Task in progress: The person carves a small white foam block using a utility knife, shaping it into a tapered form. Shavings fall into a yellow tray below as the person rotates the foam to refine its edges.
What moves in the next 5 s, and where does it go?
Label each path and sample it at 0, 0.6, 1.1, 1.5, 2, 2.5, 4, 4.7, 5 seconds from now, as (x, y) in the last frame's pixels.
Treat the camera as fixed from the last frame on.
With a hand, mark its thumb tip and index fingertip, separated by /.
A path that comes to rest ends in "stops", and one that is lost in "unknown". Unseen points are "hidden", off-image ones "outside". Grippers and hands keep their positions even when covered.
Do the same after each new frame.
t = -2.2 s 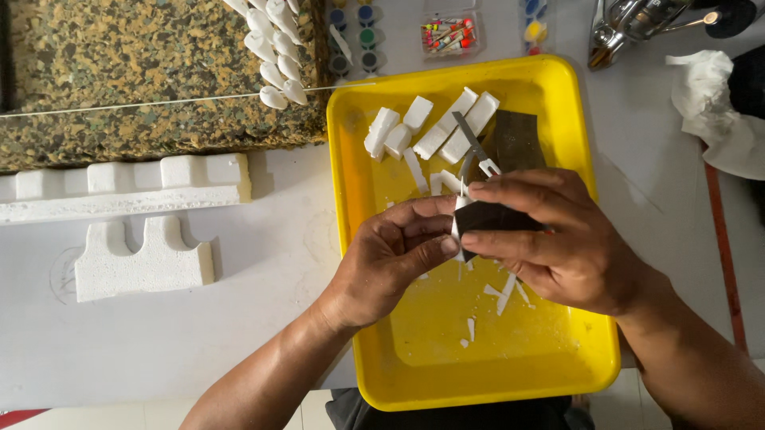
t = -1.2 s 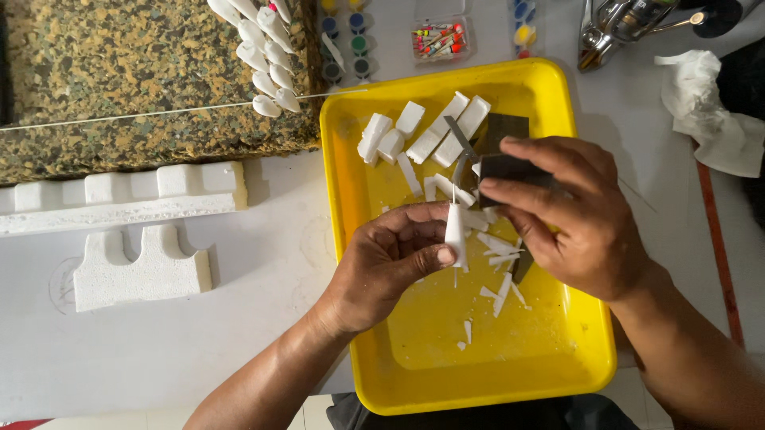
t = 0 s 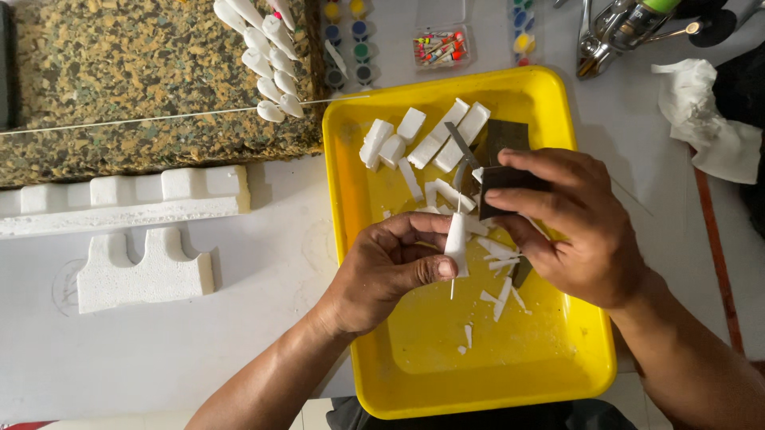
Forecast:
dark folded sandpaper: (516, 185) (491, 226) (497, 208) (495, 210) (513, 184) (516, 184) (486, 224) (486, 228) (511, 201)
left hand: (451, 270)/(459, 229) (444, 253)/(455, 218) (443, 252)/(451, 218) (442, 252)/(449, 216) (444, 256)/(452, 217) (442, 251)/(452, 221) (442, 261)/(448, 238) (443, 261)/(445, 236) (444, 262)/(446, 231)
right hand: (497, 211)/(496, 193) (492, 245)/(468, 244) (489, 230)/(468, 221) (485, 231)/(465, 224) (502, 212)/(490, 190) (498, 216)/(493, 192) (489, 245)/(464, 241) (488, 250)/(462, 251) (491, 229)/(483, 212)

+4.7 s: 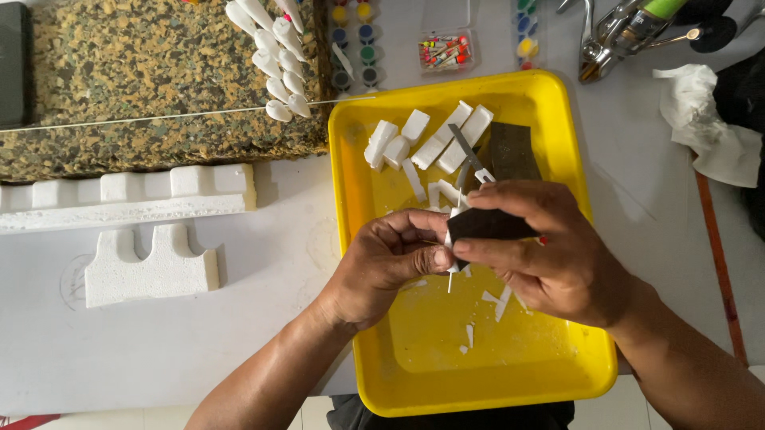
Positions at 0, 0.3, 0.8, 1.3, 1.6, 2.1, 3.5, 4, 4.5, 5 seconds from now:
dark folded sandpaper: (489, 227) (514, 200) (487, 227) (495, 209) (487, 229) (495, 225) (515, 182) (520, 185) (500, 214) (513, 195)
left hand: (446, 259)/(449, 235) (448, 260)/(450, 230) (448, 266)/(447, 235) (450, 267)/(452, 230) (451, 269)/(448, 224) (453, 266)/(450, 233) (447, 252)/(457, 225) (448, 253)/(455, 224) (441, 246)/(453, 218) (449, 258)/(459, 226)
right hand: (491, 249)/(465, 249) (494, 228)/(486, 210) (491, 243)/(462, 245) (491, 234)/(467, 221) (489, 250)/(460, 245) (498, 242)/(470, 241) (515, 206)/(487, 191) (507, 210)/(493, 194) (488, 247)/(472, 229) (509, 213)/(486, 201)

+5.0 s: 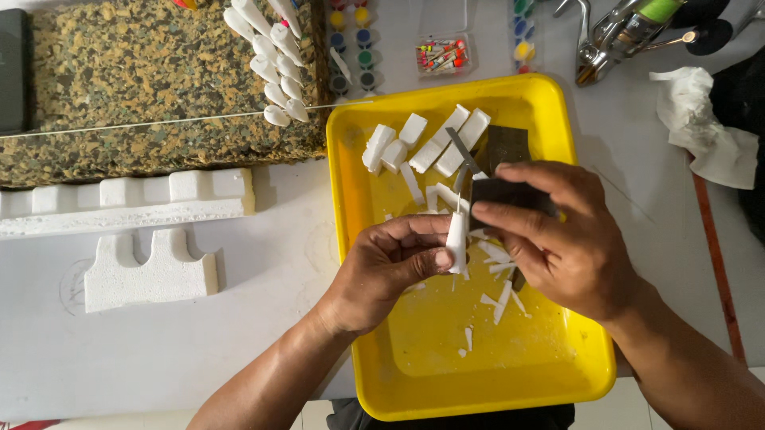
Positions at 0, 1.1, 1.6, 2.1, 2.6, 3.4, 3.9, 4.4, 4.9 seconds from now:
tapered white foam piece: (457, 242) (457, 214) (450, 237) (456, 237) (454, 238) (451, 239) (451, 236) (454, 212) (448, 240)
dark folded sandpaper: (512, 198) (483, 229) (492, 211) (510, 194) (523, 181) (522, 180) (499, 209) (482, 229) (487, 226)
left hand: (448, 262)/(458, 229) (442, 252)/(452, 219) (442, 248)/(452, 216) (445, 250)/(452, 217) (443, 248)/(455, 219) (441, 246)/(457, 223) (441, 246)/(456, 220) (439, 246)/(451, 218) (444, 253)/(459, 220)
right hand: (507, 217)/(484, 205) (486, 246)/(458, 244) (492, 228)/(463, 221) (512, 213)/(480, 201) (507, 207)/(496, 188) (503, 208)/(497, 186) (490, 238)/(471, 228) (488, 242)/(454, 246) (481, 250)/(460, 242)

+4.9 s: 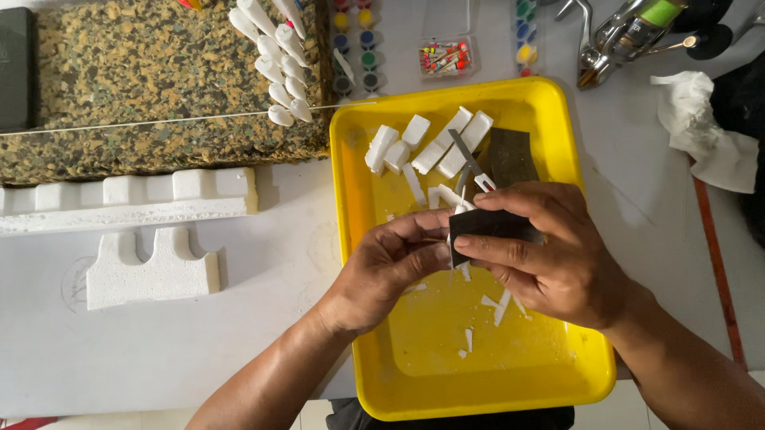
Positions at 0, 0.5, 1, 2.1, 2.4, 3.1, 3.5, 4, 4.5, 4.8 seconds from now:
tapered white foam piece: (451, 240) (459, 212) (452, 241) (448, 240) (458, 233) (456, 234) (455, 233) (455, 235) (457, 212) (454, 233)
dark folded sandpaper: (490, 227) (487, 230) (490, 221) (490, 225) (515, 202) (534, 178) (538, 172) (521, 195) (487, 234) (511, 201)
right hand: (484, 251)/(463, 242) (493, 249)/(461, 247) (490, 244)/(462, 236) (487, 250)/(459, 241) (496, 235)/(487, 217) (509, 209)/(506, 187) (513, 201)/(511, 175) (497, 234)/(498, 206) (485, 260)/(461, 251) (491, 237)/(482, 214)

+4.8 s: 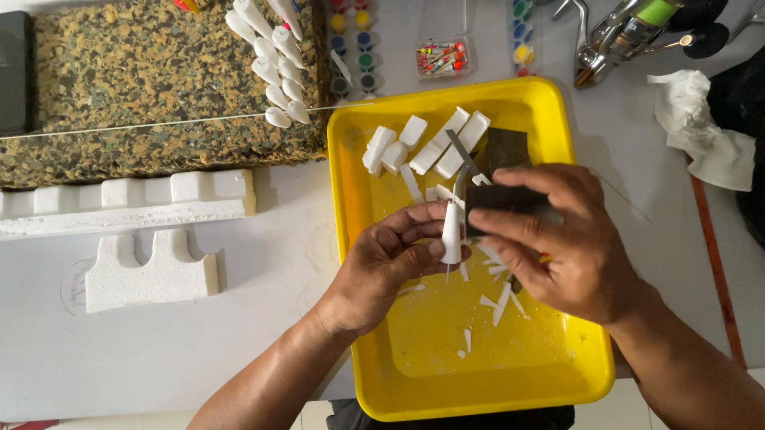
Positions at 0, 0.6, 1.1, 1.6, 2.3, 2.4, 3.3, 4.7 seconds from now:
tapered white foam piece: (452, 234) (446, 238) (452, 260) (462, 273) (482, 242) (507, 228) (469, 270) (469, 271)
dark folded sandpaper: (508, 202) (487, 223) (515, 238) (476, 283) (539, 272) (576, 255) (542, 305) (595, 325)
left hand: (441, 248)/(453, 211) (438, 248)/(450, 218) (456, 274)/(456, 248) (464, 296)/(464, 265) (447, 265)/(449, 235) (444, 257)/(448, 232) (470, 287)/(470, 258) (465, 284)/(473, 256)
right hand: (488, 238)/(479, 215) (490, 244)/(458, 240) (497, 299)/(473, 199) (472, 266)/(455, 234) (506, 256)/(501, 225) (533, 244)/(529, 215) (491, 289)/(483, 255) (527, 268)/(523, 237)

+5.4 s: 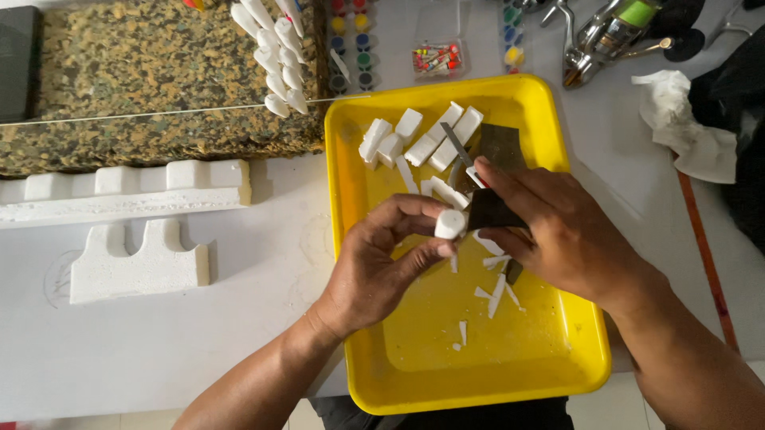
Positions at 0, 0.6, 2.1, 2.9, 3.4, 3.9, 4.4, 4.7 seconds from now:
tapered white foam piece: (449, 226) (422, 197) (431, 219) (436, 223) (440, 231) stops
dark folded sandpaper: (494, 209) (464, 250) stops
white and red utility knife: (476, 177) (476, 177) (481, 242) (481, 239) stops
left hand: (448, 249)/(443, 219) (417, 216)/(425, 186) (446, 252)/(411, 219) (430, 237)/(420, 216) (438, 242)/(426, 218) (435, 240)/(428, 209) (439, 243)/(431, 214) (437, 242)/(437, 211)
right hand: (486, 237)/(482, 163) (527, 172)/(524, 155) (491, 264)/(463, 216) (494, 261)/(465, 215) (493, 260)/(465, 212) (498, 254)/(467, 207) (492, 254)/(465, 211) (497, 256)/(469, 215)

